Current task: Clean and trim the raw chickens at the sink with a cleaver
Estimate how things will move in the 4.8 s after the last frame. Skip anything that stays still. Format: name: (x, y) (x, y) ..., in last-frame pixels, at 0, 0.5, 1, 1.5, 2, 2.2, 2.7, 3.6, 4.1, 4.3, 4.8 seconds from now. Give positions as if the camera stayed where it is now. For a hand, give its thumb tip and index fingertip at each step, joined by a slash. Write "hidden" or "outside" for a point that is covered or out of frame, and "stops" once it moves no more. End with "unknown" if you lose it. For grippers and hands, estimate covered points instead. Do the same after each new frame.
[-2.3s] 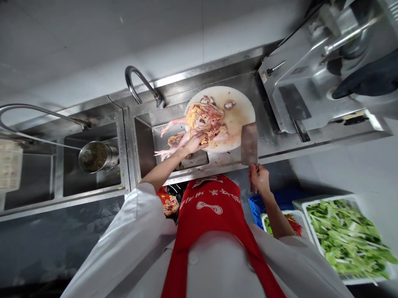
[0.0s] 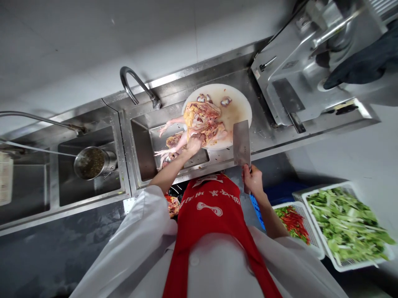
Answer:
steel cleaver: (242, 147) (239, 145) (239, 140) (236, 137) (255, 129) (262, 124) (233, 137) (239, 142) (234, 139) (216, 141) (223, 141)
raw chicken with yellow fat: (203, 123) (204, 124) (204, 124) (203, 125) (208, 113) (214, 112) (212, 112) (216, 118) stops
left hand: (201, 141)/(203, 141) (201, 138)/(201, 139) (192, 124)/(195, 131) (201, 142)/(198, 140) (210, 126)/(211, 123) (217, 128)/(217, 127) (213, 135)/(213, 135) (216, 145)/(217, 148) (218, 148)/(217, 155) (217, 150)/(217, 157) (219, 154)/(218, 161)
right hand: (245, 164)/(243, 171) (242, 163)/(240, 170) (242, 158)/(241, 165) (240, 153)/(239, 160) (257, 145)/(255, 153) (265, 142)/(265, 151) (248, 151)/(249, 156) (254, 146)/(257, 147) (249, 141)/(254, 140) (238, 141)/(241, 140) (242, 141)/(246, 139)

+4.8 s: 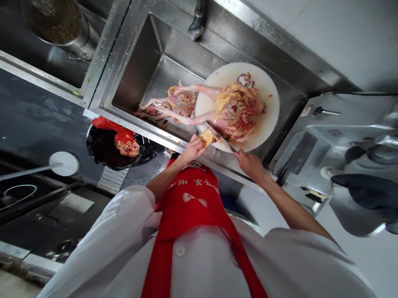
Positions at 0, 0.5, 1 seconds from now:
steel cleaver: (221, 138) (219, 137) (223, 147)

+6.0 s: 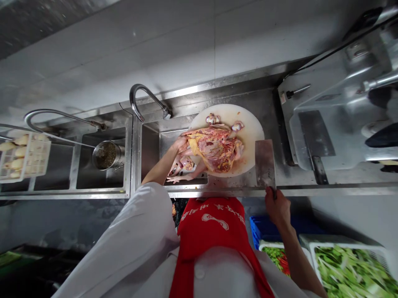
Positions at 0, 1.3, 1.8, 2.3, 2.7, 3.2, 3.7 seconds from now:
steel cleaver: (266, 166) hidden (264, 172) (269, 166) (227, 142) (188, 130) (186, 127)
left hand: (194, 136)/(195, 134) (202, 142)/(201, 140) (194, 147)/(191, 147) (199, 143)/(197, 135) (195, 140)/(194, 135) (193, 143)/(194, 142) (191, 147)/(193, 147)

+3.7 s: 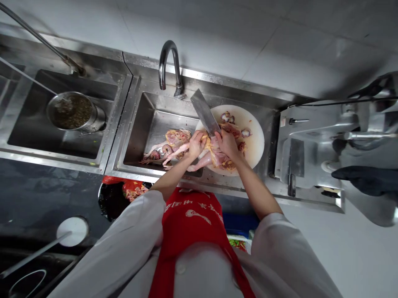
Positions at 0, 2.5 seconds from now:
steel cleaver: (206, 114) (202, 126)
left hand: (204, 137)/(206, 138) (203, 147)/(202, 145)
right hand: (216, 134)/(218, 138) (216, 144)/(219, 151)

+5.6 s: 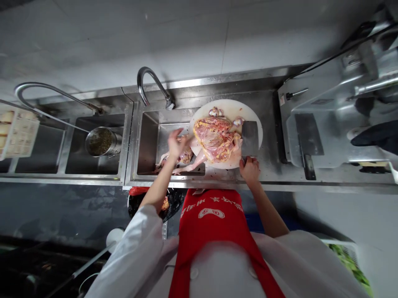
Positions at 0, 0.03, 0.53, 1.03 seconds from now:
left hand: (184, 137)/(182, 132) (193, 133)/(190, 127) (211, 122)/(212, 118) (208, 124)/(212, 119)
right hand: (242, 161)/(246, 158) (242, 162)/(246, 158) (253, 177)/(255, 172) (254, 176)/(254, 171)

